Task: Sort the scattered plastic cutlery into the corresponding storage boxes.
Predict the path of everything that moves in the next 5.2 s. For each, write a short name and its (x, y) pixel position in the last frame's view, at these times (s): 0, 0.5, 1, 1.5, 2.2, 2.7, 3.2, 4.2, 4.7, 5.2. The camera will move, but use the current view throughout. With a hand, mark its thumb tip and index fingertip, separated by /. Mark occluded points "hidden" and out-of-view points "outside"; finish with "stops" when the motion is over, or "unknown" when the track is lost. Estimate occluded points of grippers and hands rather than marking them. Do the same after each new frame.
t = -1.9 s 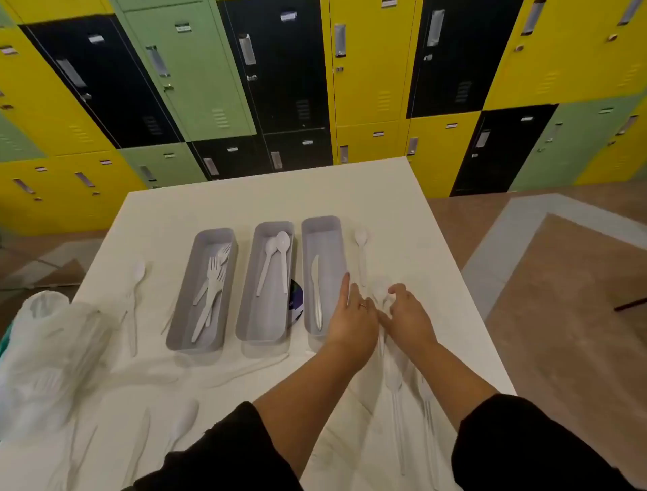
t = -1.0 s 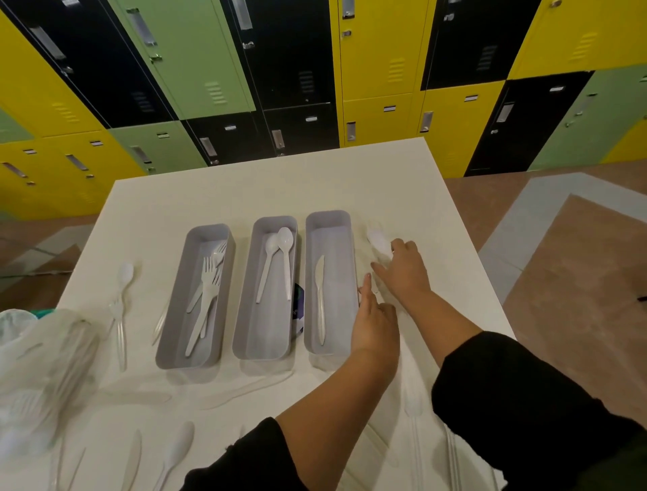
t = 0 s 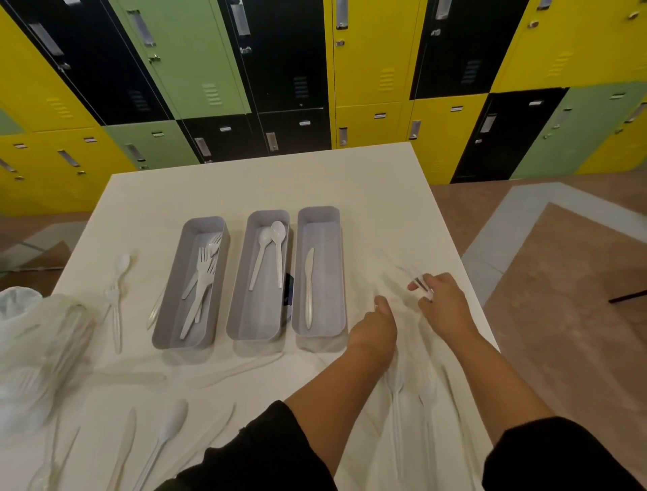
bunch of white plastic cutlery: (417, 283) (408, 308) (445, 320) (468, 375) (444, 361) (422, 376) (439, 381) (412, 358) (387, 347) (327, 371)
bunch of white plastic cutlery: hidden (373, 320) (380, 352) (402, 362) (379, 344) (347, 411) outside (376, 467) (361, 400) (226, 374)
left hand: (380, 337)/(374, 290) (352, 356)/(361, 331) (369, 372)/(369, 368) (407, 394)/(383, 374) (372, 368)/(369, 374) (351, 432)/(328, 432) outside (340, 461)/(347, 448) (329, 407)/(337, 374) (219, 398)/(201, 410)
right hand: (425, 297)/(411, 284) (415, 318)/(416, 310) (444, 343)/(444, 339) (451, 409)/(472, 402) (446, 387)/(449, 385) (427, 406)/(436, 411) (443, 404)/(446, 419) (413, 379)/(412, 387) (383, 380)/(392, 373) (335, 393)/(342, 377)

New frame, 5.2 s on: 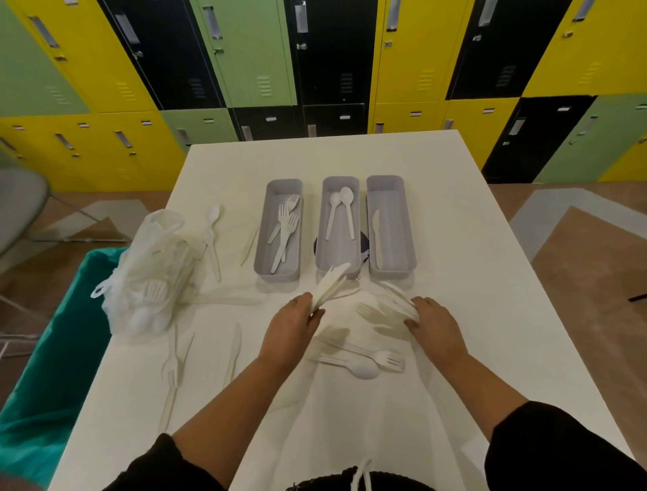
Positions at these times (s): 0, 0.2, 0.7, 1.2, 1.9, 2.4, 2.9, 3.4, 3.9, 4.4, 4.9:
bunch of white plastic cutlery: (398, 302) (397, 304) (408, 299) (404, 296) (415, 297) (405, 294) (373, 276) (332, 295) (315, 306) (325, 306) (319, 294)
bunch of white plastic cutlery: (328, 288) (312, 305) (305, 321) (318, 314) (368, 361) (380, 355) (366, 360) (301, 317) (263, 361) (275, 390) (246, 336)
left hand: (321, 307)/(309, 313) (302, 324)/(292, 325) (296, 335)/(286, 327) (306, 320)/(298, 315) (339, 364)/(344, 350) (349, 344)/(361, 337) (335, 343)/(337, 338) (284, 332)/(283, 315) (263, 381)/(252, 369) (268, 403)/(255, 395) (239, 358)/(228, 343)
right hand: (407, 318)/(411, 308) (411, 324)/(415, 320) (416, 324)/(421, 326) (404, 319)/(412, 330) (408, 310)/(413, 324) (400, 315)/(393, 308) (377, 296)/(382, 294) (345, 308)/(335, 291) (329, 312)/(332, 298) (334, 316)/(341, 310) (317, 320)/(318, 304)

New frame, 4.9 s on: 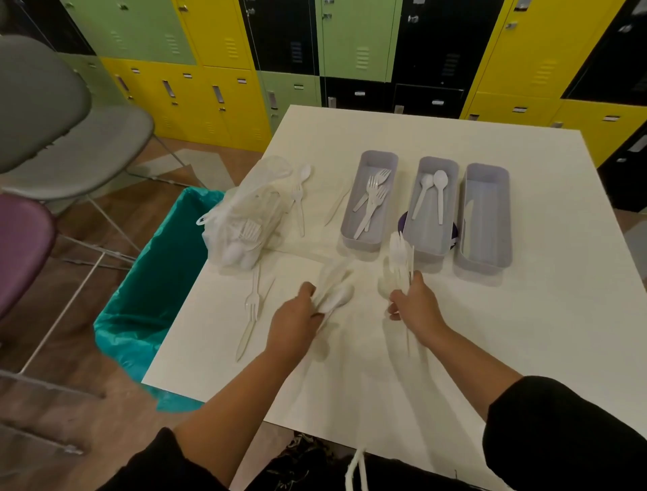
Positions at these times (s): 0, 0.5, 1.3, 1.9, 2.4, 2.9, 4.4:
bunch of white plastic cutlery: (401, 268) (352, 280) (352, 276) (369, 270) (377, 268) (387, 269) (320, 248)
bunch of white plastic cutlery: (330, 290) (317, 291) (312, 280) (260, 283) (268, 295) (295, 280) (260, 306)
left hand: (320, 307)/(312, 291) (314, 308)/(299, 310) (299, 296)/(289, 294) (247, 273)/(255, 271) (242, 296)/(254, 290) (284, 276)/(290, 269) (251, 318)/(244, 313)
right hand: (395, 292)/(397, 278) (330, 301)/(356, 296) (344, 299)/(359, 286) (363, 294)/(371, 300) (368, 291)/(371, 298) (377, 288)/(382, 289) (325, 263)/(334, 257)

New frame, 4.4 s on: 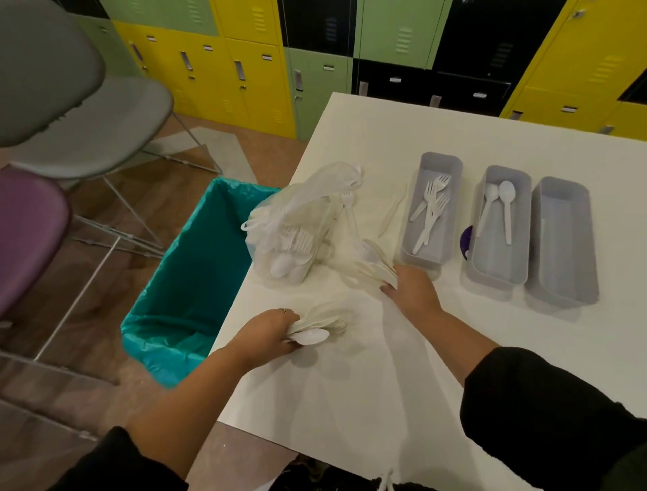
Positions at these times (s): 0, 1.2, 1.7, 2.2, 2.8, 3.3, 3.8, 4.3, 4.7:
bunch of white plastic cutlery: (376, 263) (396, 191) (383, 184) (373, 187) (465, 202) (560, 232) (614, 248) (578, 222) (560, 200)
bunch of white plastic cutlery: (311, 327) hidden hidden (359, 178) (400, 187) (452, 204) (498, 214) (524, 219) (479, 212)
right hand: (382, 282)/(390, 274) (383, 209)/(392, 203) (387, 208)/(398, 199) (379, 208)/(370, 210) (431, 212)/(438, 214) (515, 243)/(522, 244) (579, 248)/(582, 254) (535, 236)/(541, 239) (524, 202)/(529, 208)

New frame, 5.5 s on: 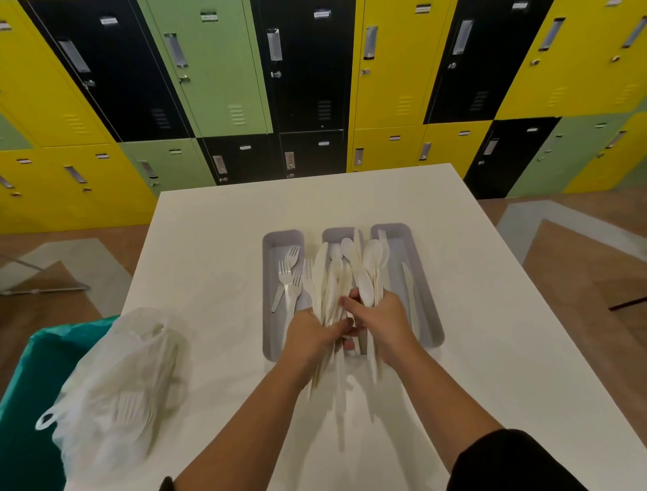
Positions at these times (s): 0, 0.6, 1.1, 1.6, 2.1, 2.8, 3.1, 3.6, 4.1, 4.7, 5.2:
bunch of white plastic cutlery: (369, 275) (393, 268) (443, 228) (377, 266) (386, 269) (413, 256) (418, 256) (409, 264) (404, 265) (359, 259) (315, 252)
bunch of white plastic cutlery: (328, 294) (349, 291) (342, 293) (346, 288) (354, 283) (356, 290) (355, 290) (360, 286) (340, 287) (296, 292) (258, 284)
left hand: (350, 317)/(347, 312) (375, 315)/(373, 324) (370, 317)/(367, 331) (372, 310)/(368, 312) (378, 311)/(372, 299) (379, 309)/(381, 317) (376, 304)/(382, 317) (380, 303)/(382, 318) (359, 305)/(368, 310) (321, 309)/(332, 314) (270, 293)/(280, 302)
right hand: (340, 299)/(348, 299) (373, 289)/(375, 292) (425, 250)/(426, 258) (354, 290)/(359, 293) (361, 282)/(367, 290) (388, 268)/(393, 272) (394, 262)/(397, 266) (384, 272)/(388, 274) (385, 285)/(389, 287) (335, 269)/(339, 271) (296, 265)/(299, 268)

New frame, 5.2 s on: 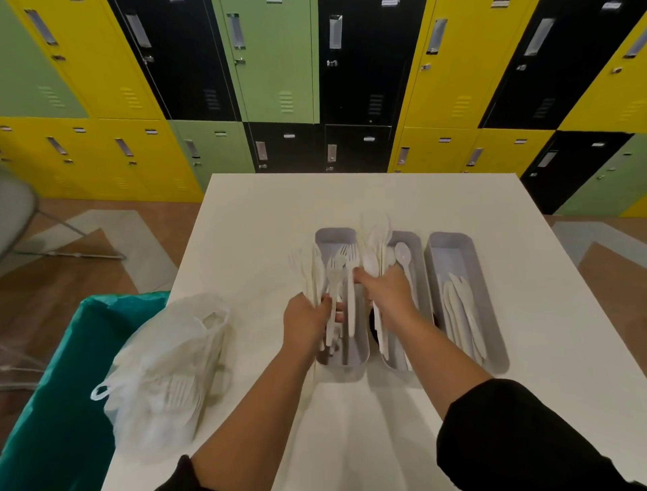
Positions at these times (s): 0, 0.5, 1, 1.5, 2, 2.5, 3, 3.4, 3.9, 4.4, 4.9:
bunch of white plastic cutlery: (377, 255) (397, 271) (455, 271) (426, 270) (380, 259) (454, 257) (430, 272) (473, 277) (485, 275) (503, 256) (454, 307)
bunch of white plastic cutlery: (314, 281) (329, 281) (400, 298) (340, 281) (335, 283) (372, 286) (395, 286) (429, 295) (433, 294) (426, 292) (407, 275)
left hand: (326, 293)/(335, 303) (349, 301)/(359, 305) (415, 332)/(412, 338) (359, 300)/(359, 304) (340, 299)/(355, 305) (378, 306)/(390, 309) (405, 310)/(414, 320) (435, 311)/(449, 325) (439, 310)/(452, 314) (435, 313)/(447, 319) (415, 295)/(434, 289)
right hand: (356, 266)/(358, 270) (370, 282)/(367, 282) (425, 279)/(429, 284) (407, 286)/(407, 287) (359, 273)/(357, 279) (425, 270)/(427, 274) (396, 283)/(406, 296) (440, 287)/(443, 288) (458, 280)/(460, 284) (478, 273)/(489, 280) (421, 322)/(427, 314)

